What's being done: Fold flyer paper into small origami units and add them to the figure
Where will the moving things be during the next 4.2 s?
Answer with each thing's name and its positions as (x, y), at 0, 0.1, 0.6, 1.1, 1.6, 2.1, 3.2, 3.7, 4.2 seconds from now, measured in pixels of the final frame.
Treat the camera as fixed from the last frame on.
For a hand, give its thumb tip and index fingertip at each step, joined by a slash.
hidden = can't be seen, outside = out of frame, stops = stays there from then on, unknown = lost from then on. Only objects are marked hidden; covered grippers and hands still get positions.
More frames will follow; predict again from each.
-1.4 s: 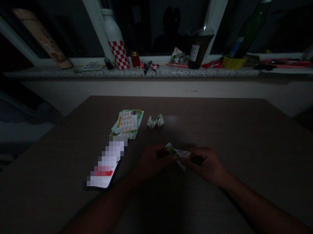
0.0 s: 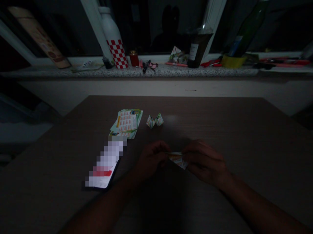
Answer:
folded flyer paper piece: (178, 159) (178, 160) (178, 157) (179, 153) (177, 152) (174, 154) (177, 153) stops
left hand: (169, 156)/(169, 153) (168, 156)/(168, 154) (176, 163)/(178, 153) (171, 156)/(172, 153) (171, 155)/(171, 155) (176, 160)/(173, 142) (173, 156)/(171, 147) (172, 154)/(165, 149) (173, 155)/(167, 145)
right hand: (187, 161)/(183, 161) (186, 162)/(182, 162) (190, 159)/(185, 159) (189, 157)/(186, 157) (186, 156)/(186, 156) (184, 159)/(184, 158) (184, 157)/(184, 156) stops

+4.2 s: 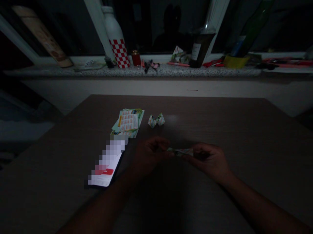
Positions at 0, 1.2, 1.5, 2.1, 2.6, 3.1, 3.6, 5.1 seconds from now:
folded flyer paper piece: (181, 152) (188, 155) (188, 157) (188, 158) (189, 153) (183, 157) (183, 159) (184, 160)
left hand: (174, 155)/(168, 145) (177, 159)/(179, 161) (177, 160)/(175, 160) (176, 162)/(178, 163) (178, 155)/(177, 157) (179, 160)/(182, 159) (181, 163)/(184, 163) (180, 166)/(182, 167)
right hand: (185, 156)/(187, 154) (184, 159)/(183, 158) (182, 160)/(182, 160) (182, 160)/(180, 160) (183, 156)/(183, 154) (186, 161)/(184, 161) (188, 163)/(186, 164) (189, 164)/(188, 165)

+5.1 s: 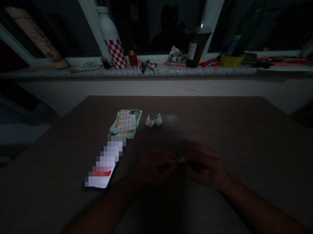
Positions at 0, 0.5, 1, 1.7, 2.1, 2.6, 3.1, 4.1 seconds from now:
folded flyer paper piece: (181, 160) (175, 143) (175, 140) (174, 140) (175, 145) (175, 148) stops
left hand: (177, 166)/(179, 167) (162, 144)/(160, 145) (164, 144)/(162, 144) (163, 145)/(165, 141) (166, 147)/(168, 145) (169, 153)/(171, 153) (175, 158)/(176, 157) (169, 152)/(167, 151)
right hand: (186, 163)/(185, 164) (190, 147)/(185, 148) (186, 146)/(185, 145) (184, 148)/(182, 142) (185, 146)/(182, 145) (183, 150)/(179, 146) (180, 155)/(175, 150) (188, 150)/(182, 146)

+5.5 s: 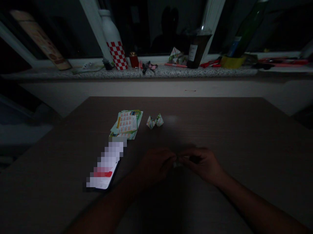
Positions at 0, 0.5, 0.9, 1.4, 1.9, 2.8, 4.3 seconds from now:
folded flyer paper piece: (177, 162) (180, 163) (177, 156) (179, 159) (181, 156) hidden (180, 160)
left hand: (175, 159)/(177, 162) (174, 158)/(175, 163) (171, 152)/(172, 158) (174, 158)/(176, 161) (173, 155)/(174, 154) (178, 170)/(176, 169) (174, 162)/(174, 163)
right hand: (179, 159)/(176, 157) (180, 158)/(176, 159) (181, 154)/(177, 153) (186, 157)/(184, 158) (190, 153)/(190, 154) (183, 168)/(183, 169) (186, 166)/(185, 164)

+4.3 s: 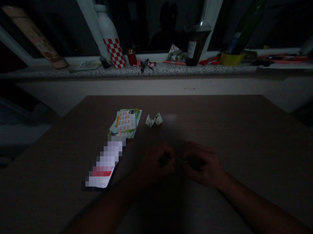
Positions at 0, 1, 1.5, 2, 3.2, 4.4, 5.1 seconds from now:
left hand: (173, 160)/(173, 161) (180, 163)/(182, 163) (178, 161)/(180, 161) (180, 161)/(181, 158) (174, 162)/(175, 160) (175, 152)/(175, 156) (176, 151)/(177, 156)
right hand: (185, 164)/(184, 162) (188, 162)/(189, 165) (188, 159)/(187, 157) (185, 161)/(185, 162) (183, 160)/(180, 161) (186, 147)/(185, 149) (186, 146)/(185, 148)

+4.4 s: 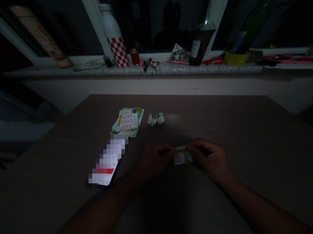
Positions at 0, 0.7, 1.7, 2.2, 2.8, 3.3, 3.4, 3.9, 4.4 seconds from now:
folded flyer paper piece: (182, 155) (182, 153) (180, 150) (179, 143) (177, 147) (177, 150) (176, 150) (177, 147) (179, 149)
left hand: (177, 151)/(177, 156) (178, 151)/(179, 155) (181, 154)/(182, 157) (178, 148)/(180, 148) (175, 149)/(173, 142) (176, 149)/(174, 153) (176, 149)/(173, 153) (173, 146)/(172, 149) (178, 152)/(176, 149)
right hand: (189, 147)/(187, 149) (188, 146)/(187, 148) (189, 146)/(189, 148) (187, 148)/(190, 149) (184, 151)/(187, 153) (183, 152)/(186, 154) (183, 152)/(186, 154) (183, 151)/(186, 152) (180, 158)/(180, 157)

